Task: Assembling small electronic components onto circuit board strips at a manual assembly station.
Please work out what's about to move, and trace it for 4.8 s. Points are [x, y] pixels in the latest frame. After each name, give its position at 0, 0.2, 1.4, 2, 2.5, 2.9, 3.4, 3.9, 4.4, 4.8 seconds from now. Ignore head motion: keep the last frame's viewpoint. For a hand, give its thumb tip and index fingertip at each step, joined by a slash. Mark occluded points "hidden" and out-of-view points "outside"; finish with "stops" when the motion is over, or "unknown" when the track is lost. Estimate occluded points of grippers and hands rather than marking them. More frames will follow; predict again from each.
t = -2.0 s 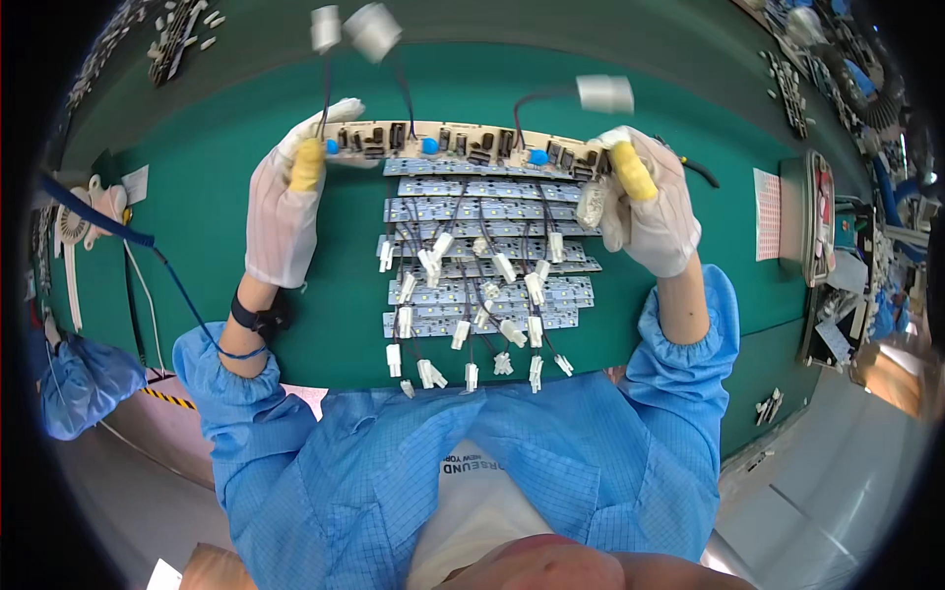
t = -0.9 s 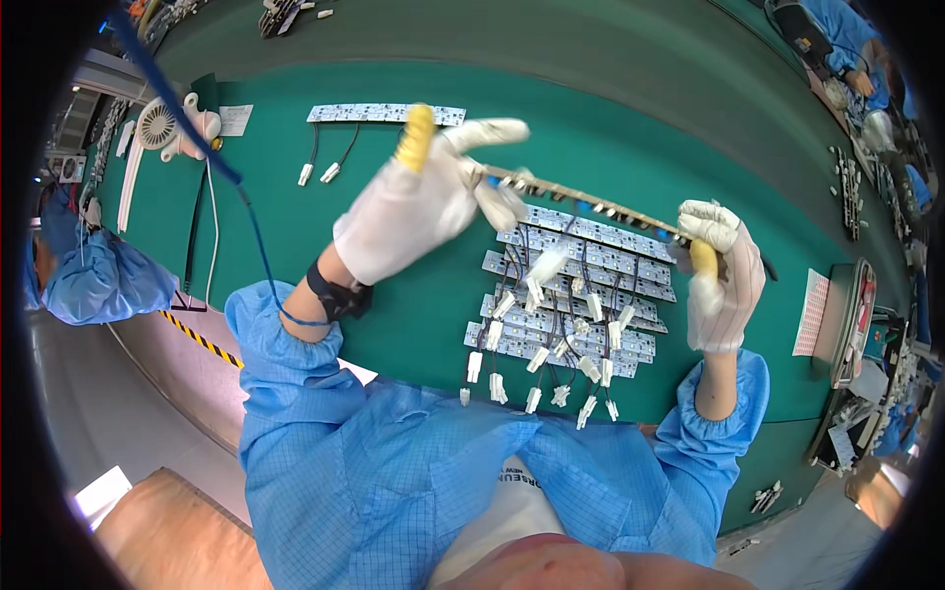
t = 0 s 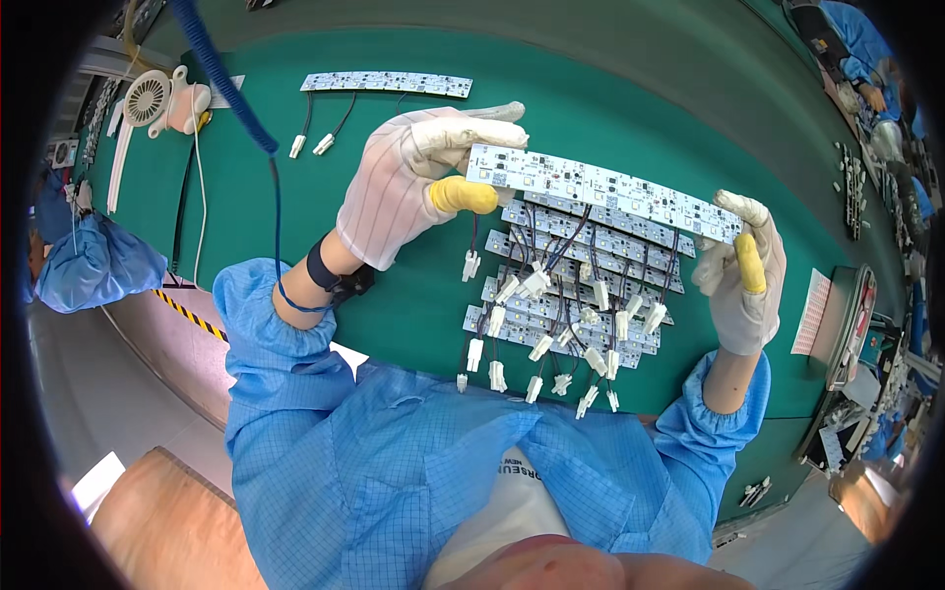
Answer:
long white LED circuit board with wires: [608, 187] [609, 189] [581, 225] [601, 233] [599, 180] [609, 189] [617, 195] [624, 193] [600, 190] [600, 177]
cutting pliers with black and yellow handles: hidden hidden [579, 189] [634, 157] [689, 189] [733, 219] [782, 259] stops
left hand: [493, 210]/[511, 145] [500, 209]/[511, 146] [526, 225]/[528, 195] [524, 209]/[532, 192] [465, 149]/[510, 131] [503, 209]/[508, 135] [478, 166]/[476, 106] [474, 154]/[473, 103] [494, 205]/[509, 128] [486, 158]/[488, 102]
right hand: [759, 244]/[720, 193] [756, 241]/[720, 197] [589, 227]/[618, 165] [651, 189]/[659, 154] [744, 211]/[745, 181] [727, 219]/[715, 190] [731, 236]/[713, 201] [723, 238]/[708, 197] [730, 226]/[701, 190] [714, 233]/[697, 196]

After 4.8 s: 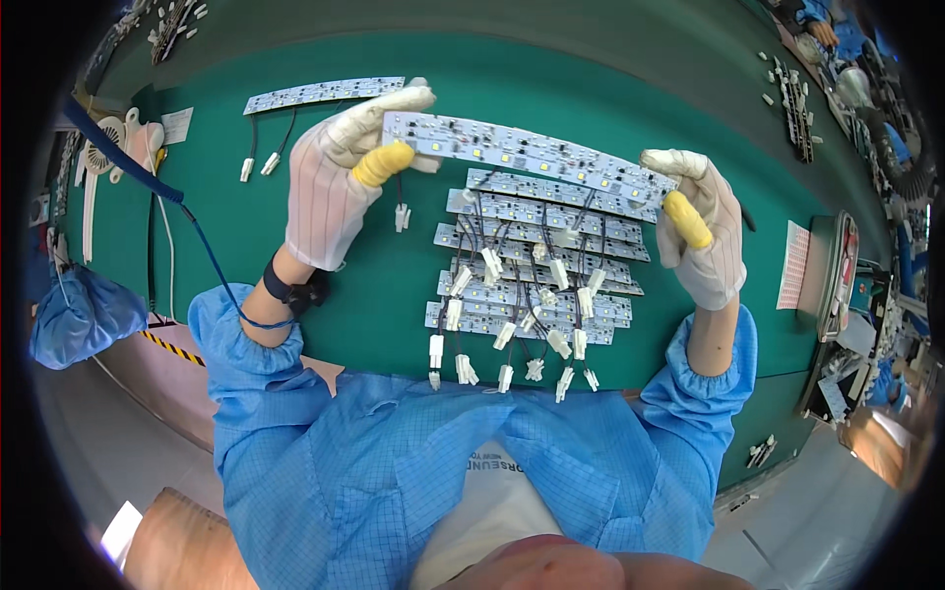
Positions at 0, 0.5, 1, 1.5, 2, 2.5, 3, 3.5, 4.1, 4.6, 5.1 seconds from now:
long white LED circuit board with wires: [534, 153] [540, 154] [525, 159] [537, 153] [534, 150] [344, 87] [339, 79] stops
long white LED circuit board with wires: [561, 192] [561, 192] [561, 192] [561, 192] [561, 192] [563, 195] [562, 171] [555, 168] [555, 173] [553, 163] [543, 160]
left hand: [417, 153]/[419, 97] [417, 130]/[423, 89] [398, 184]/[413, 98] [417, 144]/[425, 110] [405, 135]/[446, 91] [265, 84]/[263, 61] [444, 196]/[480, 125] [442, 203]/[450, 131] [399, 177]/[405, 104] [400, 156]/[400, 91] [412, 173]/[416, 100]
right hand: [672, 196]/[651, 161] [683, 212]/[654, 165] [672, 172]/[643, 151] [672, 206]/[654, 182] [660, 237]/[647, 169] [640, 236]/[633, 188] [682, 189]/[675, 161] [706, 194]/[674, 153] [700, 208]/[677, 162] [702, 206]/[672, 157] [694, 208]/[671, 161]

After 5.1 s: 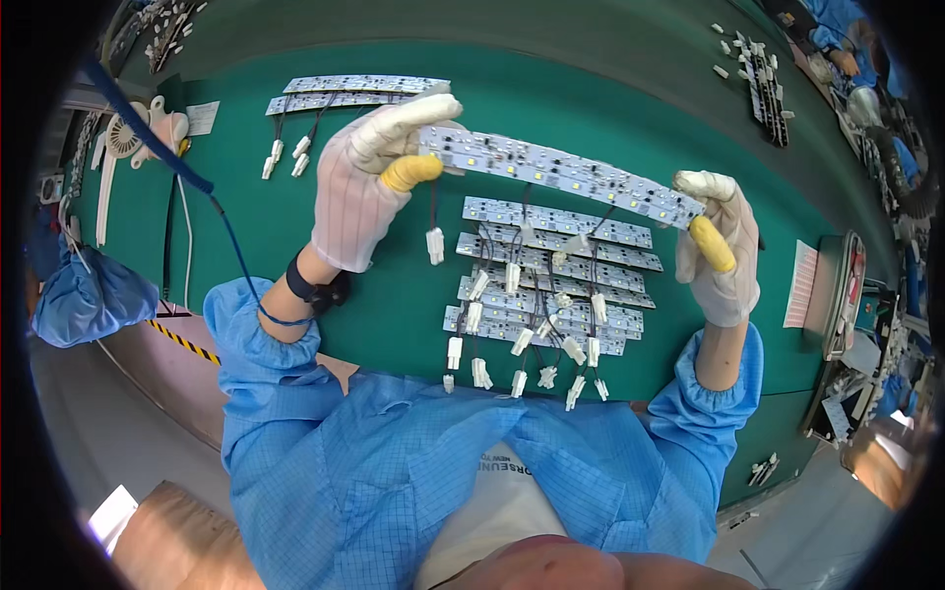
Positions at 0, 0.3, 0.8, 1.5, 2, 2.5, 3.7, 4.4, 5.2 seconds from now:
long white LED circuit board with wires: [564, 171] [563, 178] [556, 167] [562, 176] [557, 169] [370, 69] stops
white LED circuit board with wires: [558, 220] [558, 220] [558, 220] [558, 220] [558, 220] [558, 220] [575, 184] stops
left hand: [439, 178]/[444, 109] [433, 197]/[453, 118] [435, 146]/[435, 95] [430, 149]/[455, 125] [438, 135]/[477, 111] [309, 44]/[300, 22] [466, 207]/[473, 133] [451, 197]/[457, 118] [438, 183]/[446, 103]
right hand: [704, 221]/[683, 176] [701, 211]/[681, 175] [694, 211]/[670, 175] [689, 210]/[671, 207] [673, 213]/[659, 179] [633, 237]/[636, 192] [719, 220]/[689, 179] [715, 235]/[686, 185] [709, 224]/[676, 181]

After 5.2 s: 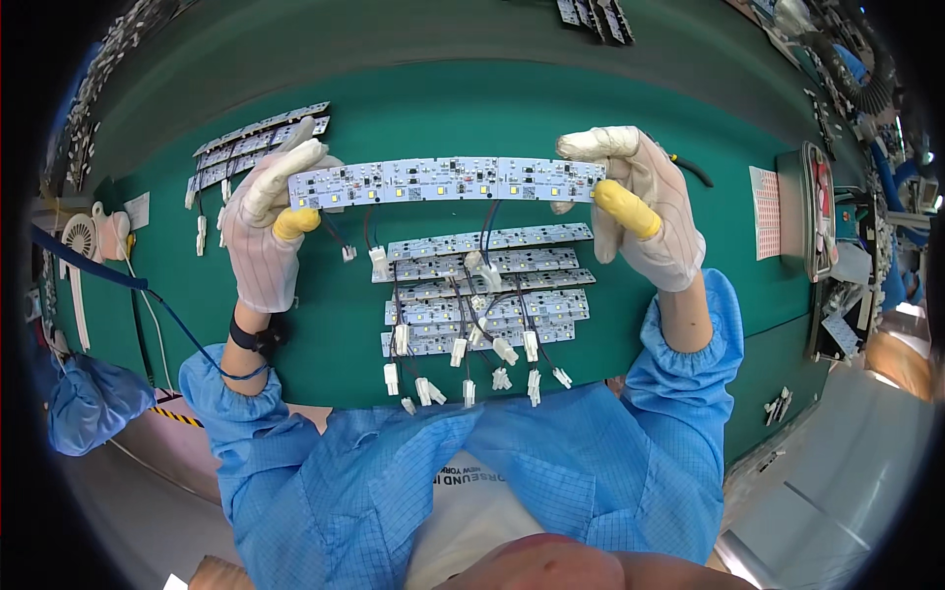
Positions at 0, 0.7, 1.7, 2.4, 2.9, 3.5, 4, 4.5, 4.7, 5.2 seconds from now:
white LED circuit board with wires: [446, 178] [475, 205] stops
short white circuit board segment: hidden [551, 173] [393, 177] [581, 196] [586, 208] [820, 390] hidden hidden hidden hidden
bunch of wired circuit boards: [596, 16] [596, 16] [596, 16] [596, 16] [596, 16] [596, 16] [596, 16] [596, 16] outside [406, 33]
left hand: [314, 223]/[317, 141] [427, 216]/[418, 133] [373, 189]/[382, 180] [537, 221]/[532, 199] [549, 241]/[552, 225] [384, 197]/[411, 162] [420, 211]/[435, 167] [453, 219]/[450, 198] [457, 217]/[449, 196] [449, 202]/[449, 182]
right hand: [607, 178]/[569, 142] [550, 183]/[560, 145] [769, 172]/[785, 155] [634, 215]/[678, 134] [704, 291]/[683, 136] [823, 395]/[819, 390] [832, 307]/[839, 292] [495, 7]/outside [432, 11]/outside [500, 80]/[455, 37]

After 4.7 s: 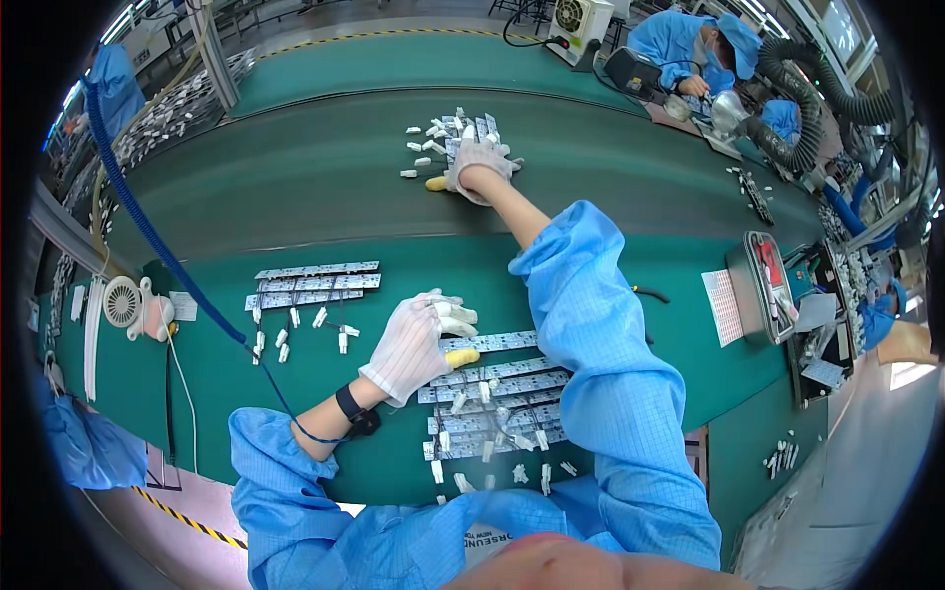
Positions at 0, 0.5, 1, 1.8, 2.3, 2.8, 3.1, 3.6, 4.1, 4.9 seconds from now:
bunch of wired circuit boards: [470, 142] [440, 214] [480, 315] stops
left hand: [473, 353]/[466, 337] [467, 342]/[466, 327] [381, 313]/[382, 291] [413, 308]/[422, 328] [417, 335]/[427, 318] [285, 347]/[330, 298] [302, 282]/[312, 269] [305, 332]/[317, 316] [321, 320]/[336, 325] [359, 335]/[371, 337]
right hand: [441, 180]/[475, 132] [499, 246]/[465, 211] [550, 309]/[512, 272] [533, 292]/[512, 245] [507, 227]/[496, 185] outside outside/[739, 584] unknown

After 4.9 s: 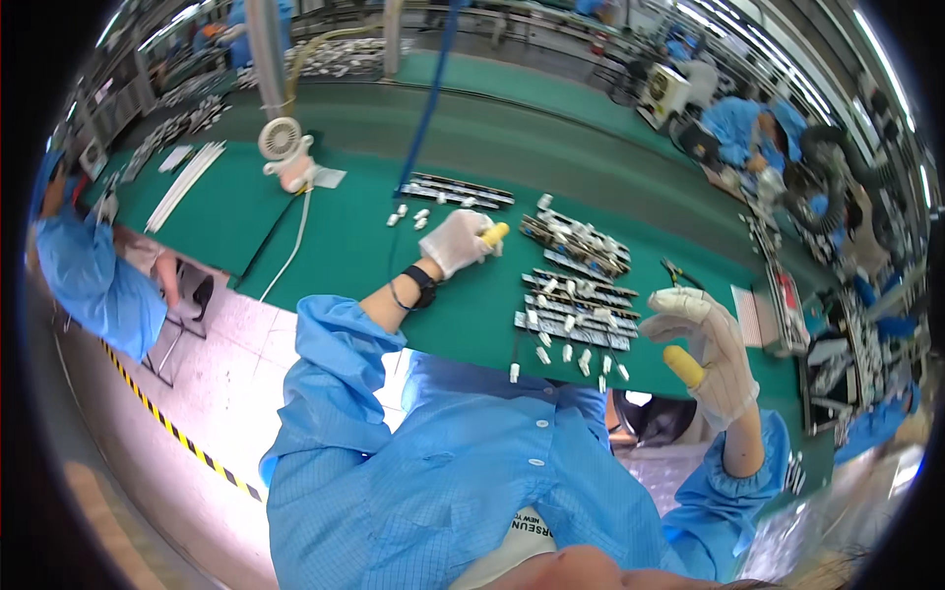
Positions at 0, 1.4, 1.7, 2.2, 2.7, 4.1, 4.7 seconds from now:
long white LED circuit board with wires: hidden [594, 220] [594, 220] [598, 216] [629, 192] [626, 178] [628, 190]
left hand: [487, 242]/[494, 247] [509, 225]/[503, 242] [573, 229]/[572, 221] [577, 189]/[565, 168] [469, 220]/[488, 204] [571, 203]/[560, 186] [556, 184]/[543, 178]
right hand: [660, 358]/[663, 299] [661, 268]/[651, 251] [631, 252]/[625, 233] [624, 247]/[616, 224] [665, 235]/[662, 223] [684, 212]/[670, 214] [685, 210]/[663, 205]

